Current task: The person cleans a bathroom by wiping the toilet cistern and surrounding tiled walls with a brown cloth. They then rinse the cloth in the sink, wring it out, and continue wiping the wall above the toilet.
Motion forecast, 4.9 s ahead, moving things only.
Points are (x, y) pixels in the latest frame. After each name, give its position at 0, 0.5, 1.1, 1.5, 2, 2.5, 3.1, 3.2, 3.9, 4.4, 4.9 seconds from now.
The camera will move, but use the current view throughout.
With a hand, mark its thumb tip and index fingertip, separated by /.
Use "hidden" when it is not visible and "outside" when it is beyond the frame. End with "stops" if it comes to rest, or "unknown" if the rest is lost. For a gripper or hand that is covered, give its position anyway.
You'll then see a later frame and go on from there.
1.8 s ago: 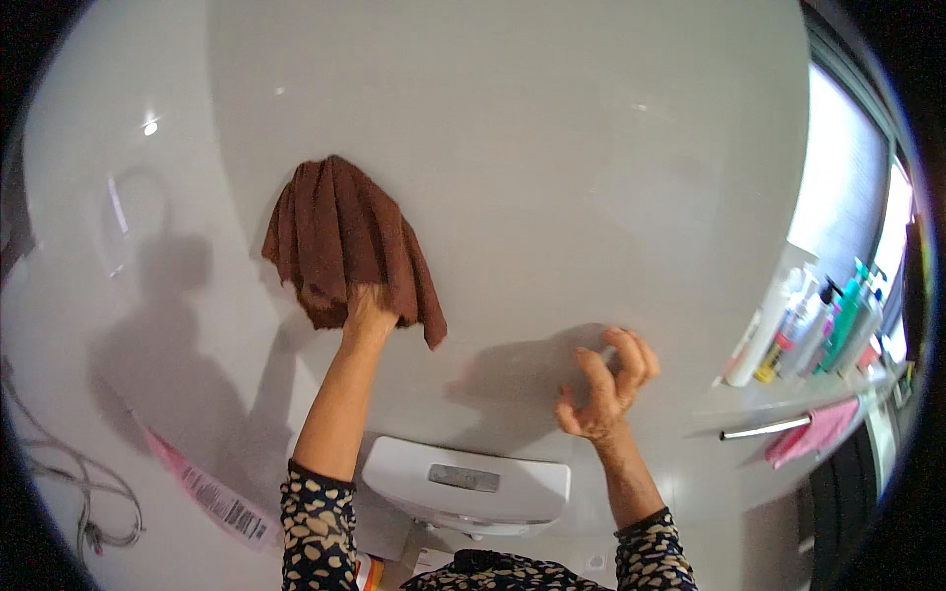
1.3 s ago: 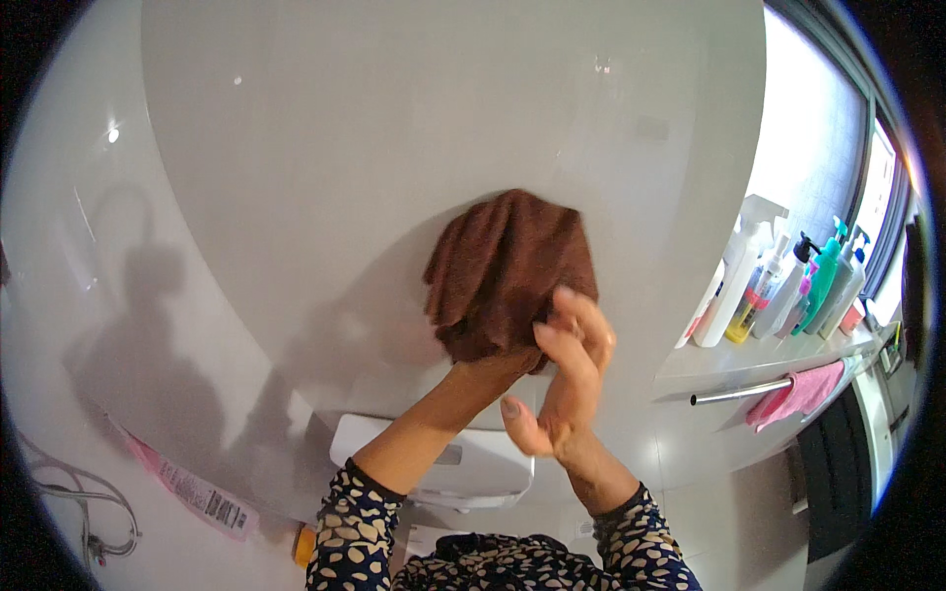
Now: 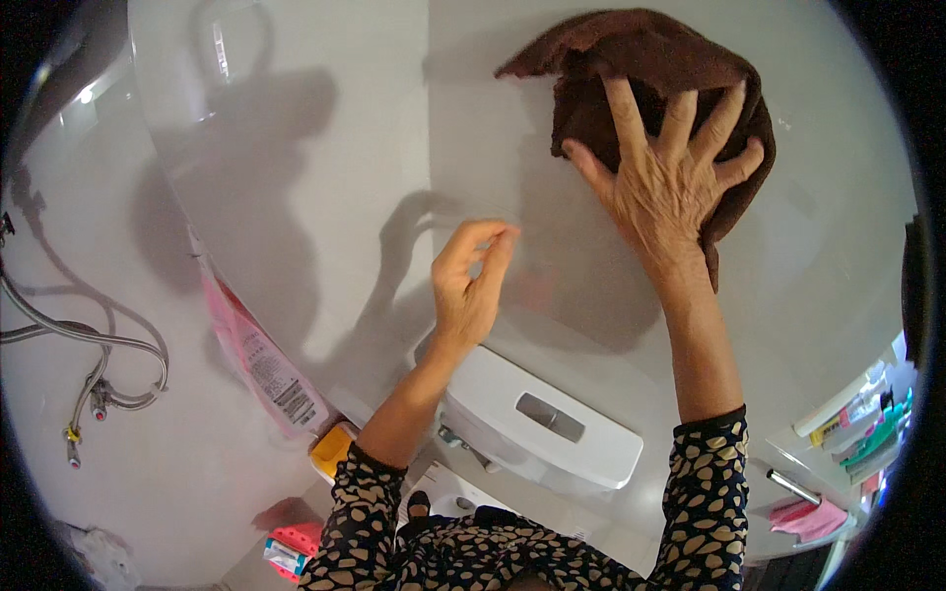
brown cloth: (658, 89) (494, 201) (594, 158) (559, 161) (516, 264) (712, 368) (551, 246) (515, 244) (578, 365) (593, 370) (487, 272)
left hand: (507, 236)/(512, 227) (414, 290)/(412, 280) (467, 356)/(466, 349) (471, 383)/(471, 376) (482, 381)/(483, 374) (519, 364)/(518, 355) (458, 353)/(459, 346) (450, 356)/(451, 348) (472, 367)/(475, 360) (478, 368)/(480, 362) (452, 357)/(451, 352)
right hand: (581, 148)/(608, 85) (489, 249)/(475, 220) (585, 209)/(581, 184) (542, 207)/(545, 192) (518, 298)/(512, 279) (696, 384)/(697, 373) (536, 289)/(527, 267) (510, 281)/(500, 267) (593, 389)/(574, 373) (591, 394)/(577, 380) (493, 297)/(483, 278)

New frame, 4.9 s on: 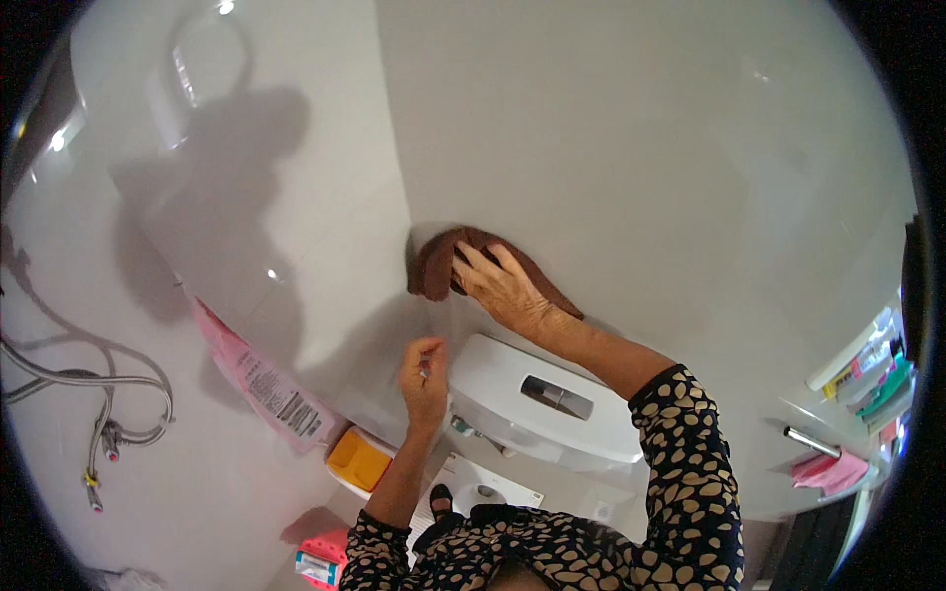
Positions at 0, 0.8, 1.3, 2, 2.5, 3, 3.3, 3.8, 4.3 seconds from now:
brown cloth: (466, 259) (750, 357) (863, 281) (803, 306) (732, 221) hidden (894, 219) (823, 263) (726, 92)
left hand: (442, 350)/(441, 345) (632, 285)/(629, 250) (667, 257)/(666, 211) (672, 260)/(664, 211) (675, 295)/(656, 224) (665, 274)/(651, 220) (660, 265)/(653, 218) (663, 262)/(653, 220) (679, 277)/(663, 234)
right hand: (476, 283)/(463, 265) (735, 362)/(744, 349) (847, 271)/(868, 254) (784, 300)/(799, 288) (700, 237)/(707, 220) unknown

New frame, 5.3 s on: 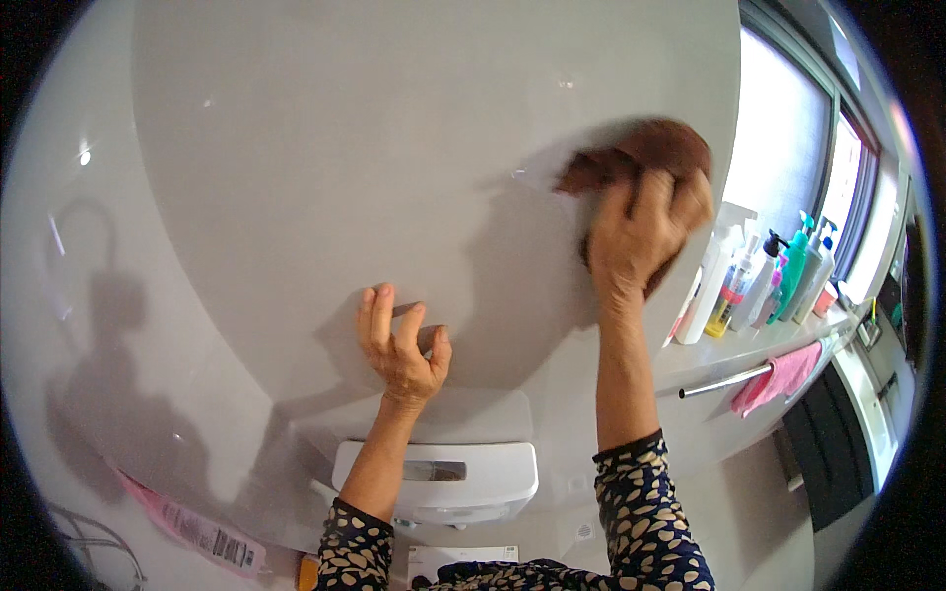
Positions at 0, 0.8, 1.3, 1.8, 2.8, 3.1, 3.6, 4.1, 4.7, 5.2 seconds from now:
brown cloth: (646, 170) (659, 289) (632, 201) (506, 364) (407, 334) (546, 276) (610, 265) (351, 135) (379, 167) (296, 152)
right hand: (617, 181)/(637, 174) (636, 293)/(662, 275) (594, 219)/(614, 202) (486, 389)/(486, 382) (382, 363)/(377, 352) (512, 296)/(523, 286) (574, 255)/(611, 240) (299, 201)/(314, 168) (347, 211)/(361, 197) (265, 192)/(267, 181)

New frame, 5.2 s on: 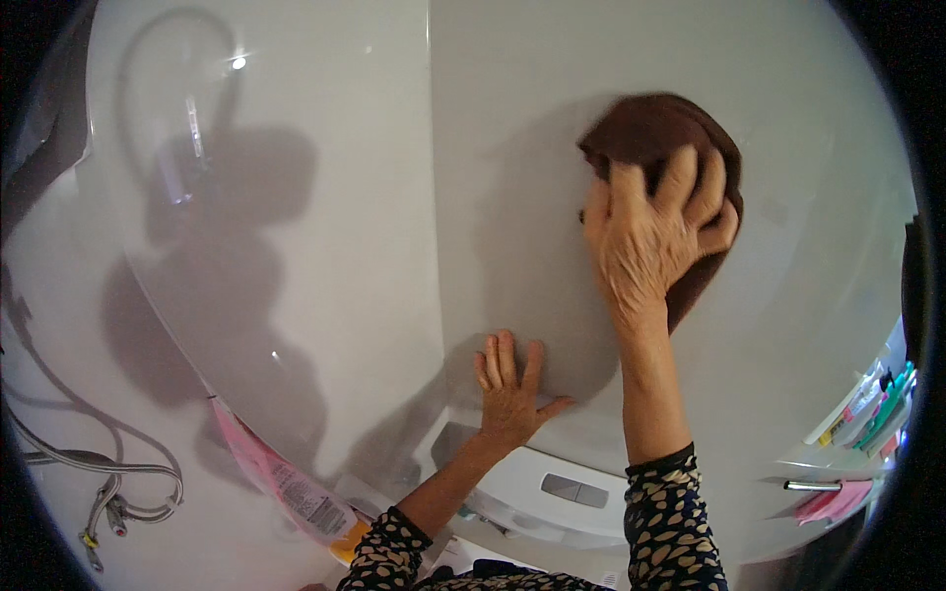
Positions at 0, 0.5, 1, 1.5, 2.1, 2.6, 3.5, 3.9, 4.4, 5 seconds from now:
brown cloth: (665, 163) (507, 184) (492, 373) (504, 250) (498, 401) (575, 427) (726, 476) (678, 449) (307, 296) (448, 327)
left hand: (570, 401)/(537, 345) (566, 403)/(530, 357) (455, 463)/(412, 452) (351, 451)/(314, 438) (353, 420)/(316, 416) (339, 401)/(317, 391) (334, 389)/(310, 377) (363, 411)/(325, 401) (340, 429)/(270, 408) (343, 434)/(262, 401)
right hand: (608, 181)/(621, 172) (466, 221)/(461, 210) (474, 392)/(466, 379) (476, 283)/(469, 272) (490, 424)/(476, 408) (565, 456)/(562, 452) (711, 497)/(707, 490) (676, 460)/(671, 448) (306, 329)/(305, 308) (440, 320)/(452, 306)

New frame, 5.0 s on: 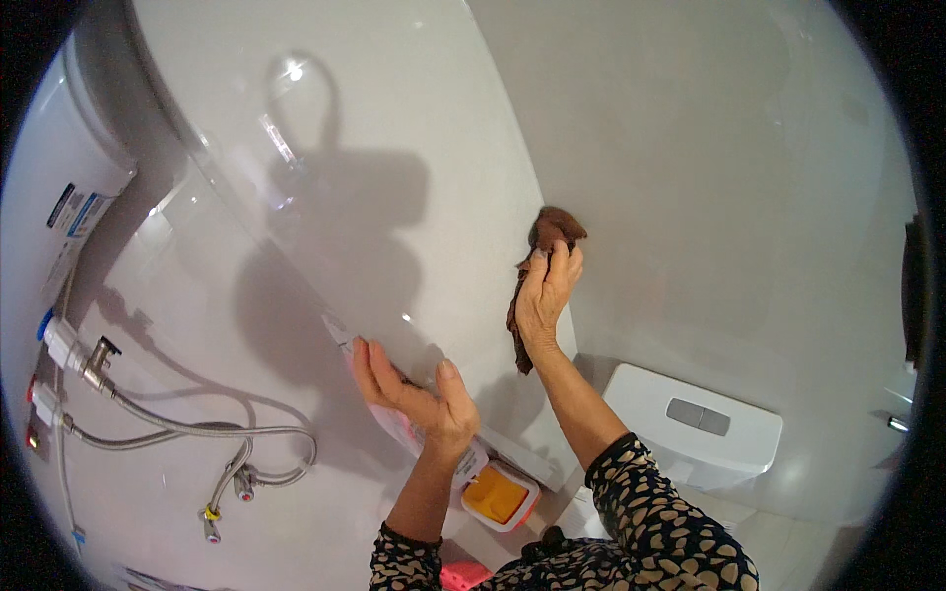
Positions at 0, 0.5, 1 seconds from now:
brown cloth: (544, 259) (399, 322) (544, 283)
left hand: (441, 366)/(362, 345) (439, 422)/(360, 349) (447, 422)/(356, 345)
right hand: (535, 252)/(545, 237) (392, 370)/(394, 350) (527, 285)/(540, 273)

